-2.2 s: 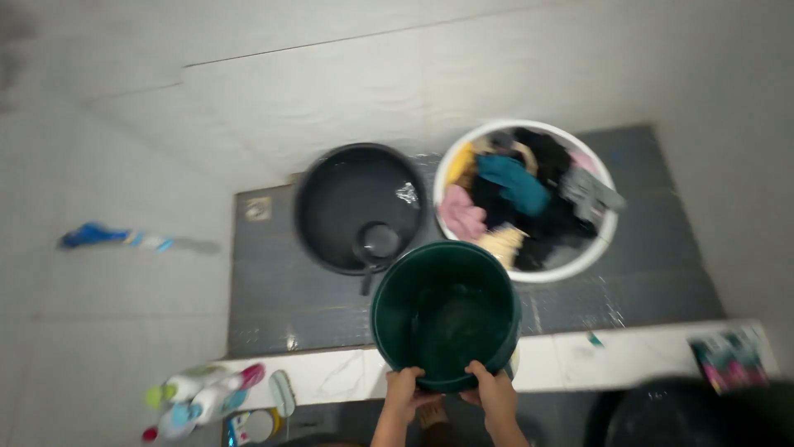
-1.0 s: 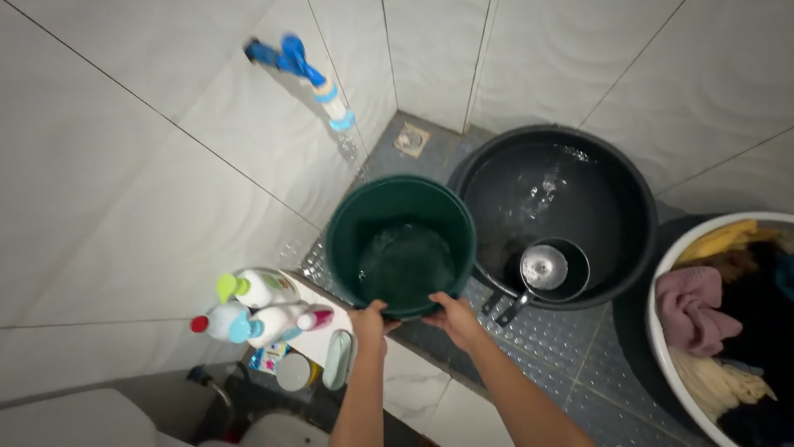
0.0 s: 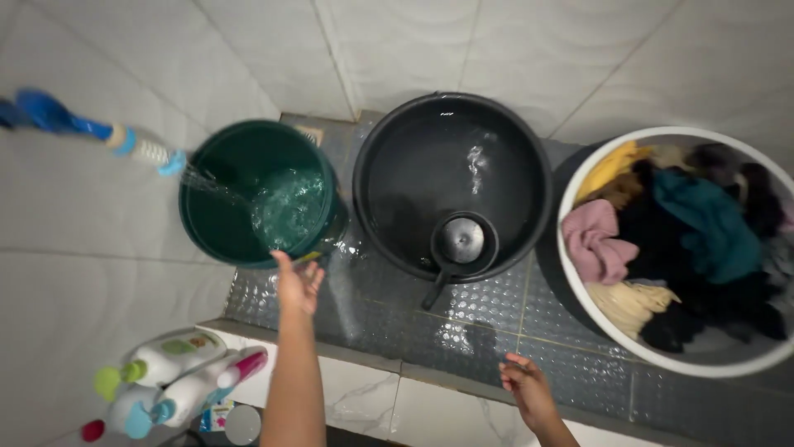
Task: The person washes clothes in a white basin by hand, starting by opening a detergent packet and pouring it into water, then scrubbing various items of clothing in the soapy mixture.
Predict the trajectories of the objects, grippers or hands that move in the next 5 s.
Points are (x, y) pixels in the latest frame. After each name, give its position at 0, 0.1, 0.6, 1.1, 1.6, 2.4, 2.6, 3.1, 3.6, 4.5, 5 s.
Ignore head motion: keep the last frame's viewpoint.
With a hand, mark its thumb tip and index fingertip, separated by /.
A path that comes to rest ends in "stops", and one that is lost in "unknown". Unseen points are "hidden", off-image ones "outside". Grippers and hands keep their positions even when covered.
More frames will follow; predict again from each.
black garment: (732, 307) (732, 307) (732, 307) (732, 307) (732, 307) (732, 307) (732, 307) (732, 307) (709, 334) outside outside
left hand: (276, 255)/(291, 256) (323, 263)/(335, 271) (579, 391)/(570, 379) outside outside (665, 369)/(675, 353) (661, 351)/(671, 337) (728, 348)/(770, 324) (656, 320)/(674, 303) outside outside
right hand: (503, 366)/(505, 353) (506, 375)/(508, 361) (614, 425)/(607, 412) outside outside (694, 401)/(711, 392) (673, 366)/(679, 355) (708, 348)/(747, 334) (694, 354)/(714, 342) (717, 318)/(750, 301) (693, 324)/(709, 322)

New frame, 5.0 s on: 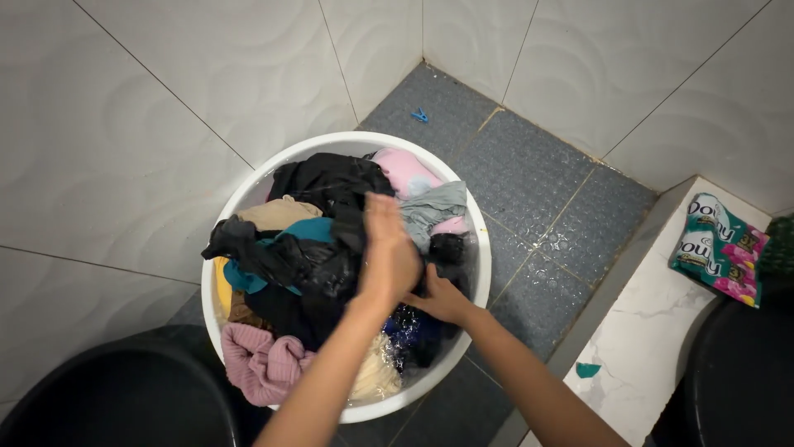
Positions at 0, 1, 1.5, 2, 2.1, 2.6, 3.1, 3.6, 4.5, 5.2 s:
light gray garment: (432, 211) (424, 234) (430, 248) (427, 286) (430, 284) (437, 273) (422, 268) (447, 261) (486, 279) (439, 317)
black garment: (316, 261) (295, 339) stops
left hand: (404, 235)/(392, 198) (420, 292)/(418, 271) (425, 203)/(422, 189) (371, 276)/(367, 250) (371, 292)/(363, 273) (442, 286)/(425, 254) (429, 288)/(430, 270) (436, 266)/(410, 243) (518, 269)/(506, 245) (426, 259)/(432, 259)
right hand: (401, 301)/(422, 264) (424, 298)/(424, 279) (463, 239)/(462, 217) (483, 210)/(478, 198) (469, 232)/(465, 222) (453, 277)/(443, 251) (446, 281)/(445, 269) (452, 252)/(447, 230) (469, 245)/(438, 251) (452, 280)/(443, 267)

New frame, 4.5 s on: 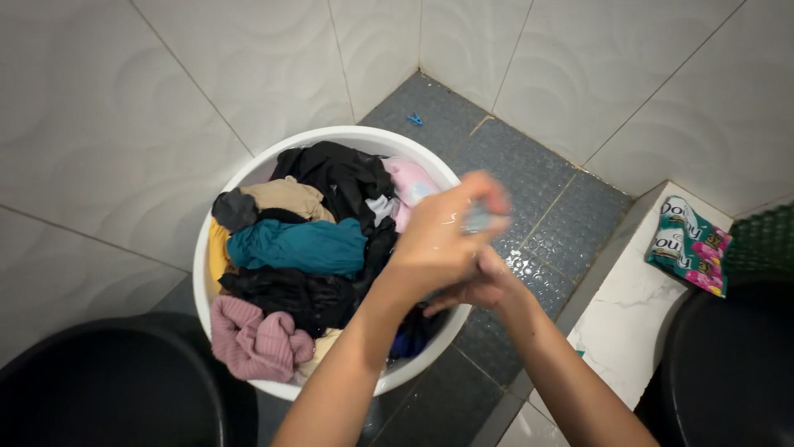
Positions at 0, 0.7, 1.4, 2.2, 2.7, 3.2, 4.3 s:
light gray garment: (474, 223) (431, 273) (430, 320) (740, 344) outside outside outside
left hand: (503, 228)/(492, 207) (418, 242)/(424, 244) (437, 303)/(447, 302) (682, 310)/(649, 290) (758, 359)/(783, 346) (652, 367)/(659, 355) (615, 323)/(616, 305)
right hand: (459, 227)/(430, 238) (443, 261)/(434, 250) (432, 361)/(427, 335) (726, 361)/(746, 347) outside (698, 423)/(725, 403) outside

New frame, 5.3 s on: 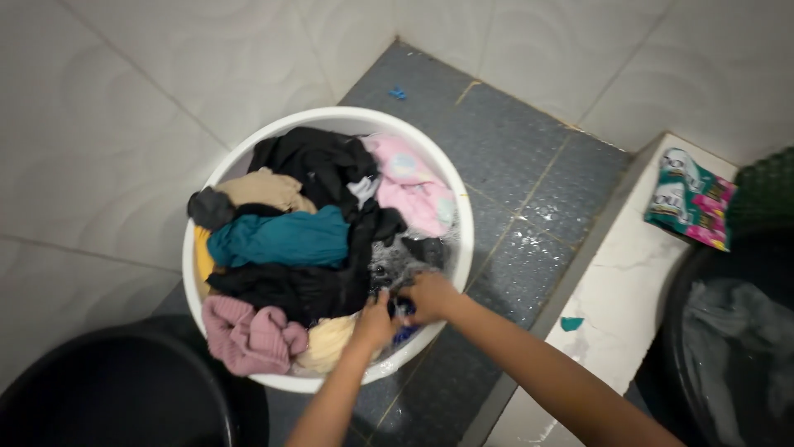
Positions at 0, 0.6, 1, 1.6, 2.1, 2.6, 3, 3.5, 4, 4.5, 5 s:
navy and black garment with white trim: (402, 317) (408, 299) (425, 233) (392, 297) (432, 292) (420, 289) (402, 257) (405, 232) (396, 215) (450, 232) (404, 281)
left hand: (403, 320)/(388, 294) (398, 269)/(387, 277) (365, 134)/(368, 189) (318, 311)/(322, 268) (424, 285)/(402, 262) (418, 298)/(412, 291) (380, 171)/(386, 179) (293, 198)/(290, 194) (381, 198)/(366, 186) (427, 243)/(415, 209) (402, 257)/(419, 272)
right hand: (409, 321)/(399, 293) (416, 278)/(421, 253) (449, 261)/(434, 259) (469, 227)/(476, 219) (447, 280)/(437, 253) (431, 255)/(432, 253) (445, 294)/(437, 237) (454, 225)/(439, 211) (447, 277)/(436, 252) (472, 224)/(449, 220) (403, 295)/(395, 270)

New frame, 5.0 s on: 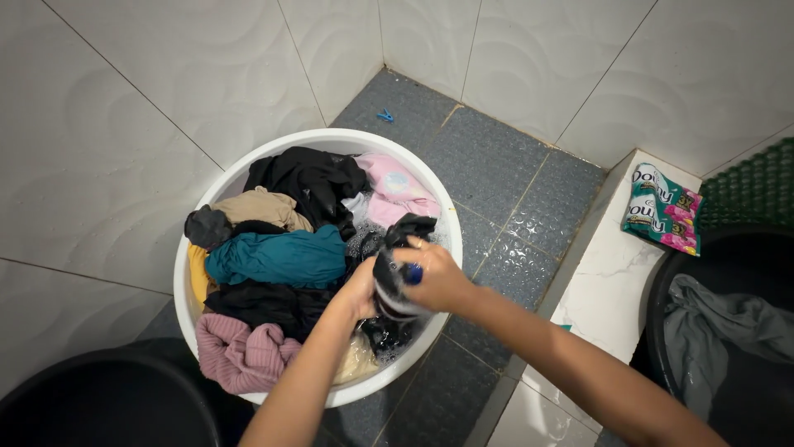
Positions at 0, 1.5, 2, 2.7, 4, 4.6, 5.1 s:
navy and black garment with white trim: (397, 283) (746, 289) stops
black garment: (273, 305) (273, 305) (273, 305) (273, 305) (383, 274) (389, 269) (403, 270)
left hand: (395, 257)/(413, 270) (774, 285)/(771, 293) (606, 254)/(603, 247) (414, 259)/(381, 234) (377, 301)/(355, 296) (408, 303)/(397, 281) (412, 224)/(396, 225)
right hand: (399, 289)/(390, 265) outside (625, 260)/(623, 255) (427, 279)/(421, 256) (415, 271)/(412, 245) (425, 295)/(420, 276) (419, 253)/(428, 229)

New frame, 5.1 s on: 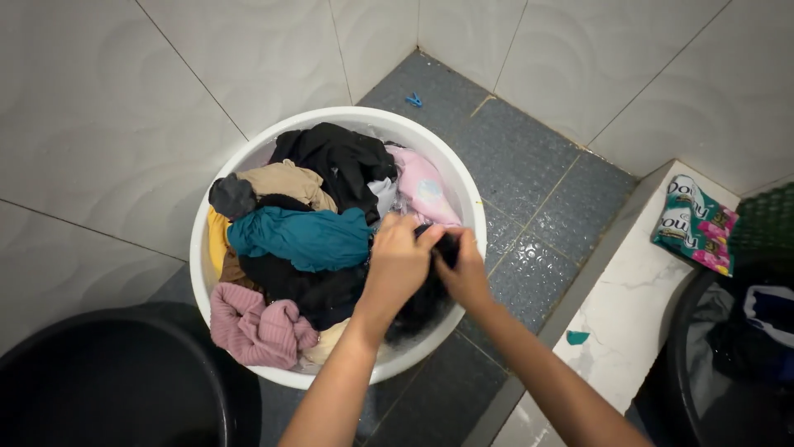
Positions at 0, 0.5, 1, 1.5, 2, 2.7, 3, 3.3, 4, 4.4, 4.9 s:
black garment: (428, 279) (440, 224) (430, 251) (449, 252) (429, 250) (471, 252) (452, 252) (423, 269) (591, 234) outside outside
left hand: (439, 228)/(422, 226) (453, 259)/(418, 187) (422, 303)/(437, 275) (471, 200)/(457, 186) (353, 211)/(336, 201) (508, 283)/(491, 244) (412, 230)/(422, 239) (410, 249)/(429, 259) (550, 249)/(551, 177) outside (721, 312)/(726, 301)
right hand: (438, 253)/(451, 230) (476, 218)/(471, 192) (440, 267)/(444, 237) (484, 212)/(460, 242) (477, 224)/(446, 221) (485, 245)/(450, 242) (465, 245)/(463, 223) (429, 286)/(410, 255) (646, 256)/(637, 225) outside (779, 337)/(784, 329)

